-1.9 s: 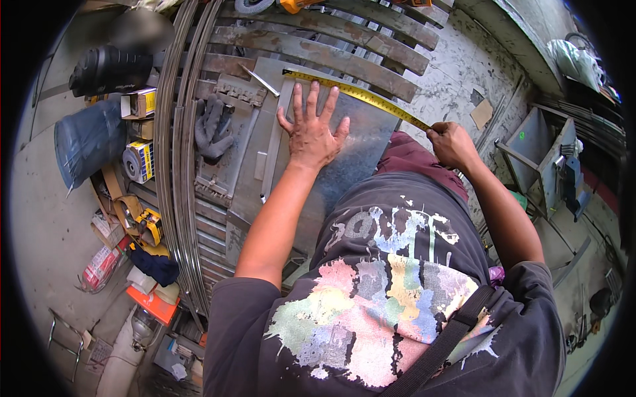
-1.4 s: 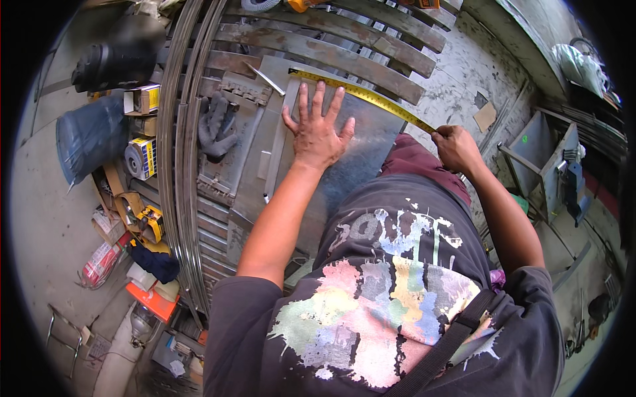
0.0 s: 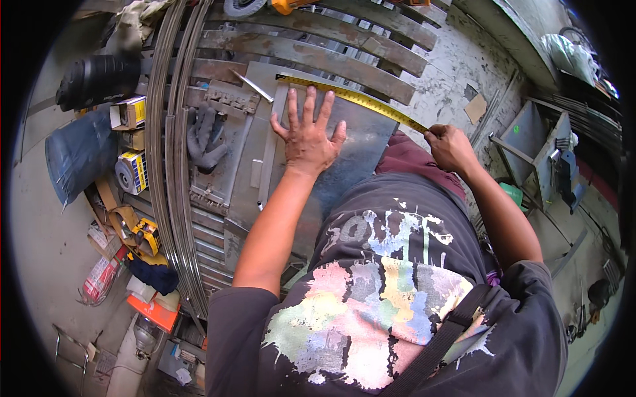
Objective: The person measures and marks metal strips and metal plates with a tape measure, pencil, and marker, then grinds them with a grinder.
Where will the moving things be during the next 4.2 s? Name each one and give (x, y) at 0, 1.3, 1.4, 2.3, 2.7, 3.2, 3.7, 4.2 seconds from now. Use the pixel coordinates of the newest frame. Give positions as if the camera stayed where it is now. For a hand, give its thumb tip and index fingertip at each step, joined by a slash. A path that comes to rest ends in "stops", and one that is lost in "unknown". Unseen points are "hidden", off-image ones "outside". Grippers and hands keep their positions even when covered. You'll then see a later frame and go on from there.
yellow and black tape measure: (433, 134) (419, 128) (419, 128) (420, 127) (422, 127) (424, 124) (440, 127) (372, 72)
right hand: (428, 133)/(430, 137) (417, 131)/(416, 132) (417, 131)/(416, 133) (418, 131)/(417, 134) (419, 130)/(417, 134) (419, 127)/(418, 129) (409, 112)/(434, 85) (359, 91)/(350, 42)

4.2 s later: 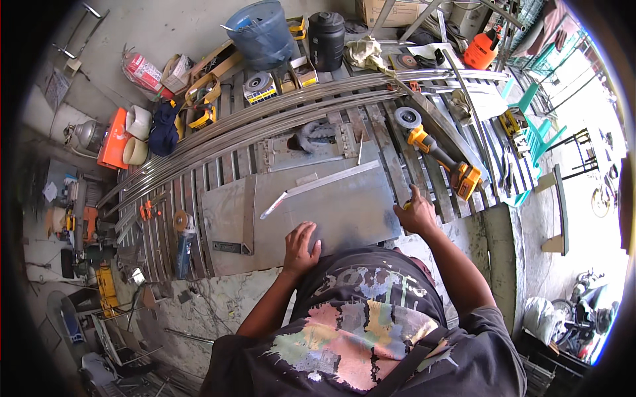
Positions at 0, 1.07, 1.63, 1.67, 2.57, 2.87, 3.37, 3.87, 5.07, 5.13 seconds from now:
yellow and black tape measure: (407, 207) (404, 211) (404, 210) (404, 210) (409, 216) (409, 216) (409, 216) (402, 211) (354, 254) (354, 254)
short flat metal strip: (332, 179) (332, 179) (337, 185) (340, 188) (376, 200) (357, 205) (339, 222) (326, 227) (331, 226) (331, 226)
left hand: (317, 242)/(312, 224) (349, 211)/(344, 196) (343, 185)/(343, 176) (344, 188)/(344, 180) (344, 199)/(354, 191) (334, 203)/(349, 199) (351, 224)/(353, 208) (347, 229)/(342, 216) (360, 247)/(363, 246) (359, 248)/(362, 247)
right hand: (392, 208)/(413, 186) (429, 156)/(432, 144) (407, 228)/(405, 205) (407, 228)/(405, 205) (419, 195)/(414, 176) (422, 185)/(416, 186) (421, 180)/(416, 195) (405, 223)/(400, 190) (371, 248)/(370, 245) (370, 249)/(369, 246)

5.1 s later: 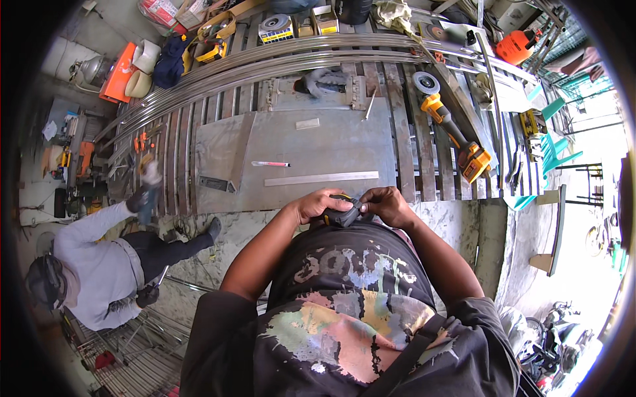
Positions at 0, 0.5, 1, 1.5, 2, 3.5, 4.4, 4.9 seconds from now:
yellow and black tape measure: (343, 210) (339, 208) (325, 198) (350, 200) (282, 188) (317, 163) (331, 140) (337, 122)
left hand: (349, 205)/(353, 206) (343, 206)/(349, 206) (327, 208)/(324, 183) (343, 206)/(365, 176) (275, 196)/(286, 182) (299, 166)/(315, 131) (324, 165)/(327, 140) (329, 135)/(328, 109)
right hand: (361, 209)/(361, 206) (361, 203)/(356, 194) (403, 188)/(400, 186) (354, 195)/(356, 202) (410, 184)/(409, 194) (393, 190)/(396, 192) (403, 233)/(406, 240) (374, 303)/(372, 310)

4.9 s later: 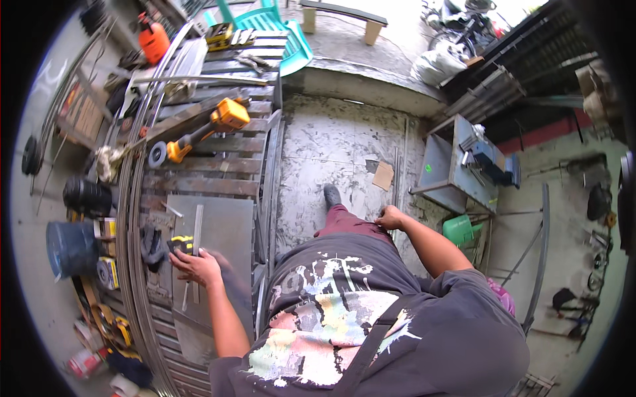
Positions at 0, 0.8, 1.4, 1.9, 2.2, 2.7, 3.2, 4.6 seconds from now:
left hand: (198, 250)/(175, 248) (298, 222)/(293, 201) (331, 149)/(335, 137) (380, 131)/(386, 126) (374, 121)/(377, 117) (390, 140)/(392, 137) (402, 143)/(404, 139) (359, 135)/(353, 129)
right hand: (373, 221)/(381, 223) (415, 219)/(418, 222) (395, 276)/(393, 281) (385, 261)/(379, 266) (388, 254)/(385, 260) (356, 267)/(348, 271) (343, 262)/(340, 267) (388, 262)/(385, 268)

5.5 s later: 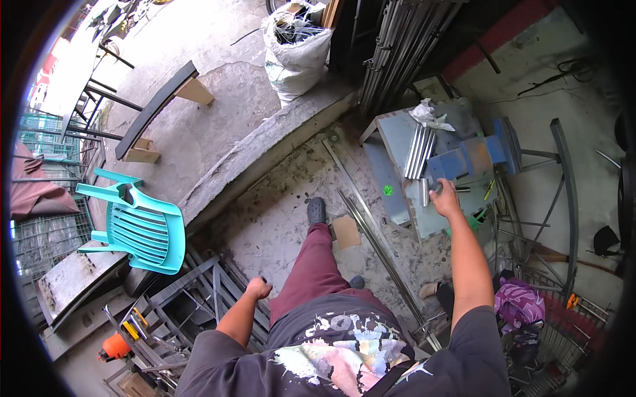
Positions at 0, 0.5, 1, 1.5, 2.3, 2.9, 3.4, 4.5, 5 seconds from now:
long flat metal strip: (364, 206) (364, 206) (364, 206) (354, 204) (314, 143) (306, 394) outside stops
orange and black cordless angle grinder: hidden hidden hidden hidden outside outside outside outside (201, 364)
left hand: (272, 286)/(264, 283) (290, 224)/(285, 223) (302, 193)/(300, 196) (329, 160)/(328, 169) (283, 106)/(288, 115) (206, 222)/(229, 217) outside outside outside
right hand: (429, 192)/(437, 180) (447, 169)/(464, 164) (457, 168)/(466, 165) (459, 166)/(464, 163) (436, 159)/(447, 160) (347, 226)/(342, 202) (316, 328)/(317, 307) (211, 387)/(211, 383) (209, 365)/(203, 358)

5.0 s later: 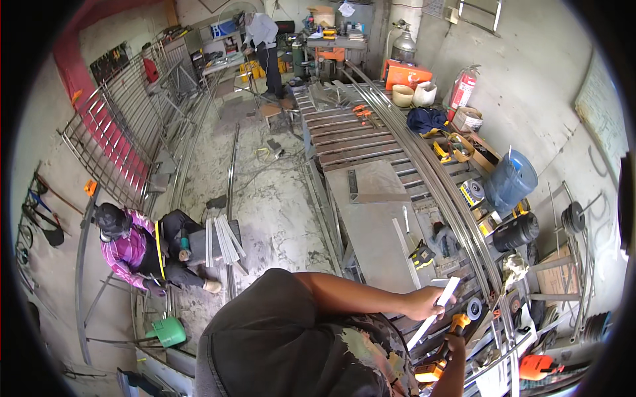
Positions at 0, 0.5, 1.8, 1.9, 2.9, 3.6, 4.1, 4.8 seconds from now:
long flat metal strip: (424, 328) (423, 319) (405, 324) (405, 325) (402, 324) (403, 324) (406, 333) (403, 333)
orange and black cordless angle grinder: (449, 342) (479, 340) (481, 343) (482, 342) (464, 303) (467, 304) (486, 309) (480, 327)
left hand: (442, 309)/(447, 304) (438, 309)/(438, 307) (423, 308)/(425, 305) (422, 307)/(425, 306) (418, 310)/(425, 304) (417, 312)/(423, 302) (419, 320)/(427, 311) (425, 320)/(425, 314)
right hand: (444, 335)/(448, 337) (471, 350)/(480, 336) (499, 337)/(483, 337) (494, 339)/(485, 336) (448, 322)/(467, 319) (448, 323)/(466, 324) (472, 322)/(487, 323) (459, 347)/(478, 347)

